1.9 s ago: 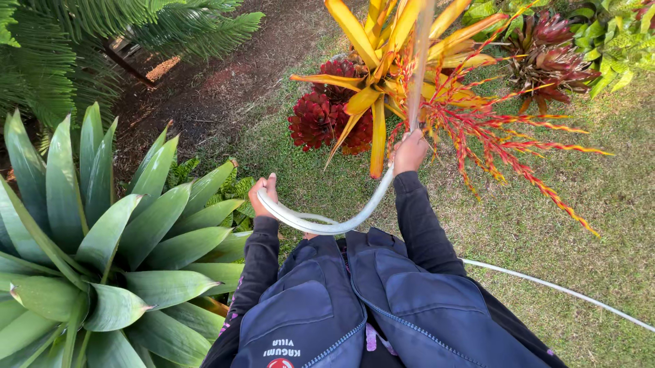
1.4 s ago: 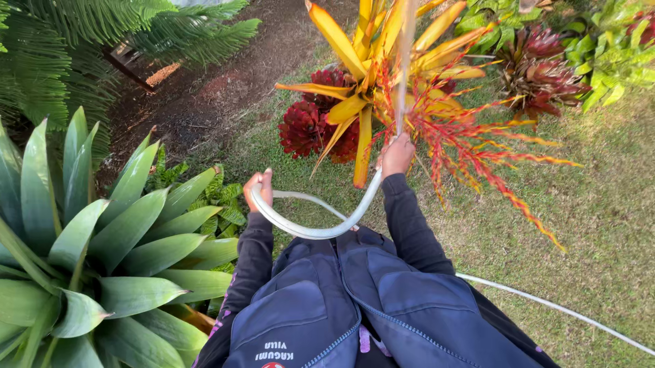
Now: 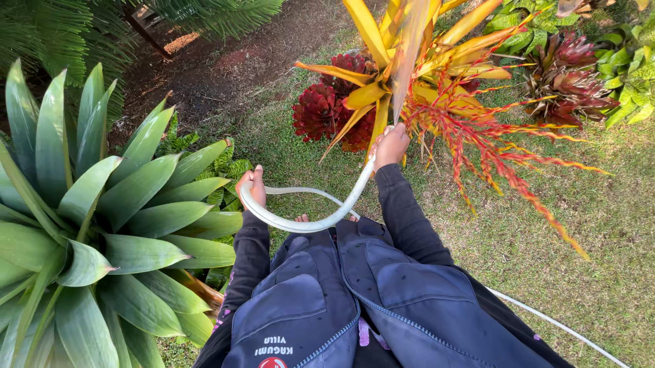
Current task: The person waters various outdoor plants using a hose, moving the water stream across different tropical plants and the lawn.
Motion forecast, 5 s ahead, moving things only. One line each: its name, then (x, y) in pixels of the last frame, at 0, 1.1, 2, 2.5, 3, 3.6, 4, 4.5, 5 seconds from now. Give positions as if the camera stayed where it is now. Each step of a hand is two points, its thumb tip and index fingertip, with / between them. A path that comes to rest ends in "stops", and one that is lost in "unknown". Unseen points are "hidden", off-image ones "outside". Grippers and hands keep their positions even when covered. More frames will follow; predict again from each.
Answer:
white garden hose: (315, 226) (306, 218) (310, 216) (309, 216) (308, 227) (311, 238) (317, 238) (325, 234) (328, 228)
left hand: (259, 168)/(253, 187) (255, 160)/(251, 178) (257, 159)/(252, 177) (255, 160)/(249, 178) (254, 164)/(248, 182) (252, 178)/(247, 197) (253, 185)/(248, 204) (258, 187)/(253, 205) (261, 185)/(256, 203)
right hand: (399, 124)/(388, 134) (395, 123)/(383, 131) (398, 121)/(386, 130) (393, 117)/(382, 126) (371, 122)/(362, 131) (352, 121)/(343, 134) (358, 119)/(350, 132) (362, 115)/(355, 129) (367, 109)/(361, 122)

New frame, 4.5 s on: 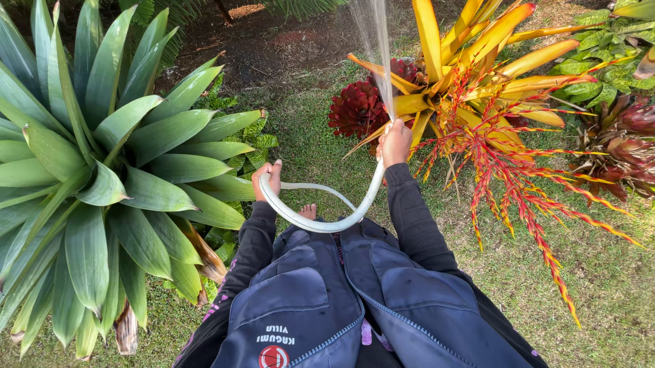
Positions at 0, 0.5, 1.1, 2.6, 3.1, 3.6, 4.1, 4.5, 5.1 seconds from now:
right hand: (399, 121)/(388, 132) (406, 116)/(396, 127) (408, 110)/(397, 121) (404, 112)/(394, 123) (403, 112)/(393, 123) stops

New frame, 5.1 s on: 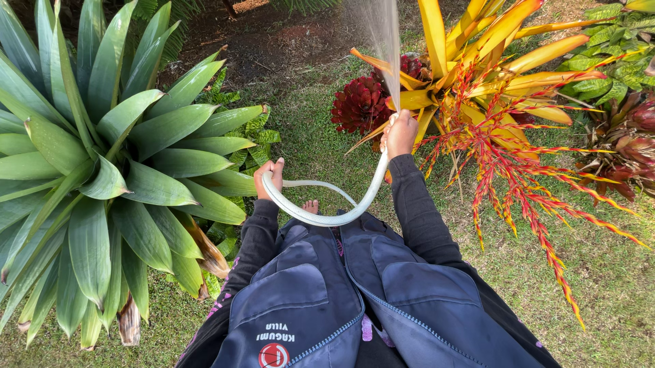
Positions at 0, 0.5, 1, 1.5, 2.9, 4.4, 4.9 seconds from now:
white garden hose: (333, 221) (333, 221) (333, 221) (333, 219) (318, 223) outside outside
left hand: (281, 160)/(272, 177) (281, 161)/(272, 177) (281, 161)/(273, 177) (282, 161)/(273, 177) (312, 148)/(298, 158) (417, 321)/(400, 318) (457, 326)/(441, 322)
right hand: (404, 112)/(394, 123) (405, 113)/(395, 124) (405, 112)/(394, 124) (408, 112)/(398, 124) (455, 180)/(439, 178) outside outside

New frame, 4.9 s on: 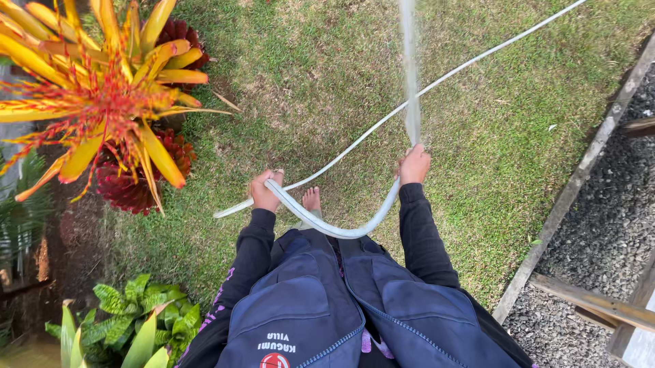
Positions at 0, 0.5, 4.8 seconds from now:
white garden hose: (340, 232) (331, 200) (373, 192)
left hand: (281, 171)/(272, 185) (287, 124)/(275, 136) unknown
right hand: (421, 145)/(409, 153) (417, 121)/(404, 131) (471, 124)/(454, 133)

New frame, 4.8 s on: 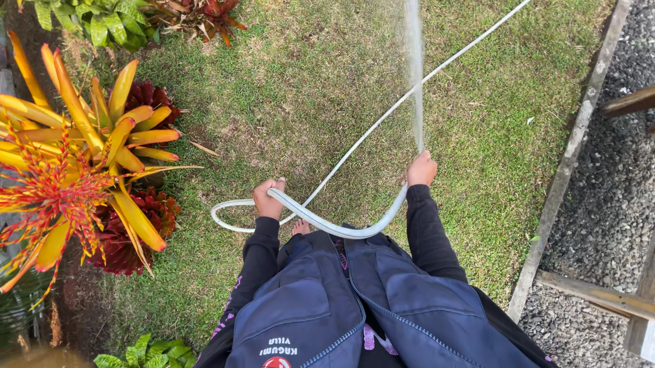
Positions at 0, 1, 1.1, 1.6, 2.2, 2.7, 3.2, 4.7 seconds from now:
white garden hose: (344, 232) (364, 233) (366, 233) (364, 240) (362, 243) (363, 244) (362, 243) (339, 242)
right hand: (429, 152)/(414, 163) (492, 202)/(474, 201) (493, 206)/(475, 204) (478, 217)/(461, 217) (454, 204)/(437, 214) (442, 193)/(427, 205) (448, 189)/(432, 197) (379, 140)/(372, 154)

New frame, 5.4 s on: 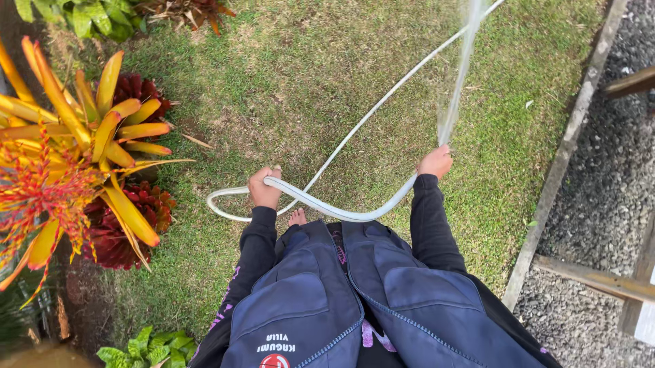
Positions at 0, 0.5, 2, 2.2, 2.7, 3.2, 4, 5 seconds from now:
white garden hose: (346, 215) (370, 239) (314, 229) (307, 239) (298, 280) (274, 345) outside (281, 328)
left hand: (279, 168)/(273, 182) (331, 167)/(320, 179) (321, 159)/(305, 159) (329, 171)/(313, 169) (358, 233)/(344, 222) (354, 357)/(350, 340) outside/(333, 365) (350, 309)/(340, 297)
right hand: (450, 144)/(431, 155) (456, 160)/(439, 171) (400, 248)/(389, 255) (385, 273)/(371, 277) (345, 350)/(331, 347) outside outside outside

